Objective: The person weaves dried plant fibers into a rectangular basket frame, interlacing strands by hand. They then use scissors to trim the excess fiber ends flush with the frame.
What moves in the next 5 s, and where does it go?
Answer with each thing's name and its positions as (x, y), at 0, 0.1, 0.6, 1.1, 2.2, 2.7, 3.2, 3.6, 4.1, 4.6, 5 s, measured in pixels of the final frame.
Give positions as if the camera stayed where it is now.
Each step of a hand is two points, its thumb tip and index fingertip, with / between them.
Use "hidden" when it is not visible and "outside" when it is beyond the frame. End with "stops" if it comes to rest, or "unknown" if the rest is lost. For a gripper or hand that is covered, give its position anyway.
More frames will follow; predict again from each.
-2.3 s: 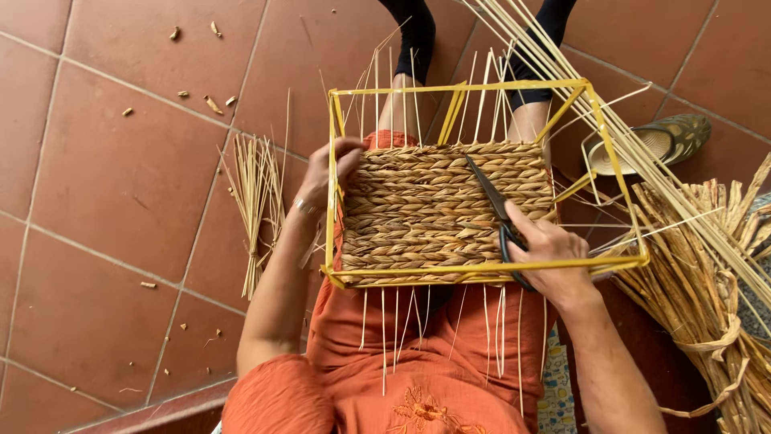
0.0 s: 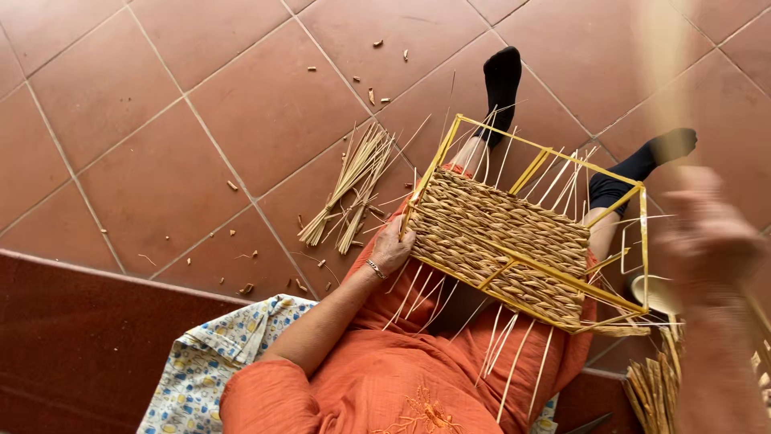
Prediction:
yellow wire basket frame with woven base: (504, 241) (504, 239) (513, 231) (505, 225) (498, 245) (500, 244) (494, 234) (498, 237) (514, 206) (543, 212) (543, 212)
bundle of long pale reeds: (669, 108) (691, 317) (565, 68) hidden (504, 155) (556, 169) (599, 181) (627, 189) (669, 296) (748, 297) (748, 297)
left hand: (410, 230)/(409, 218) (409, 229)/(409, 218) (419, 221)/(415, 207) (428, 219)/(420, 200) (416, 244)/(409, 224) (420, 244)/(414, 225) (422, 237)/(414, 216) (418, 237)/(416, 216) (401, 229)/(408, 206) (418, 230)/(421, 201) (537, 250)/(548, 225)
right hand: (712, 225)/(711, 219) (576, 251)/(573, 248) (593, 228)/(591, 229) (611, 263)/(607, 258) (510, 284)/(494, 269) (595, 228)/(589, 221) (582, 221)/(582, 220) (651, 313)/(649, 314) (651, 351)/(670, 348) (559, 310)/(561, 313) (527, 302)/(520, 289)

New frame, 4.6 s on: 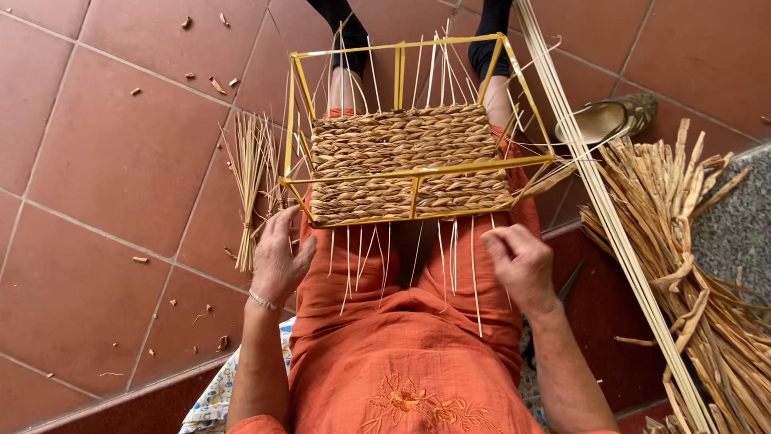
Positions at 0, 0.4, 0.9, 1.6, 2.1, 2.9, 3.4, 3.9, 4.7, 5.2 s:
yellow wire basket frame with woven base: (410, 159) (410, 159) (410, 159) (411, 168) (381, 32) (436, 98) (452, 139) (401, 122) (393, 151) (391, 126)
left hand: (310, 237)/(296, 207) (412, 214)/(407, 185) (299, 203)/(270, 189) (326, 218)/(327, 208) (283, 136)/(280, 118) (316, 147)/(318, 142) (326, 175)/(330, 172) (303, 181)/(308, 178) (302, 187)/(309, 198) (300, 175)/(290, 167)
right hand: (485, 237)/(489, 238) (453, 247)/(438, 239) (528, 212)/(542, 197) (508, 193)/(517, 192) (515, 74)/(523, 72) (571, 131)/(592, 132) (575, 150)/(591, 152) (503, 147)/(518, 142) (495, 141)/(504, 154) (493, 98)/(503, 110)

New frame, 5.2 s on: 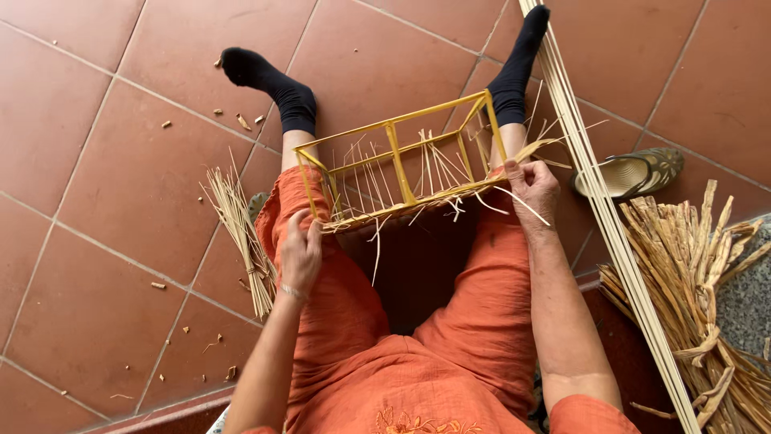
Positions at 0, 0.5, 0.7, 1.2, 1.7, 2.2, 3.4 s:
yellow wire basket frame with woven base: (407, 183) (397, 177) (389, 181) (397, 180) (403, 172) (411, 177) (408, 178)
left hand: (317, 223)/(307, 213) (418, 236)/(396, 201) (428, 222)/(415, 193) (455, 201)/(454, 187) (467, 192)/(464, 183) (439, 198)/(439, 193) (455, 194)/(459, 194)
right hand: (508, 160)/(517, 170) (484, 195)/(499, 161) (474, 192)/(479, 163) (456, 191)/(450, 173) (442, 205)/(460, 166) (457, 203)/(463, 199) (472, 199)/(477, 207)

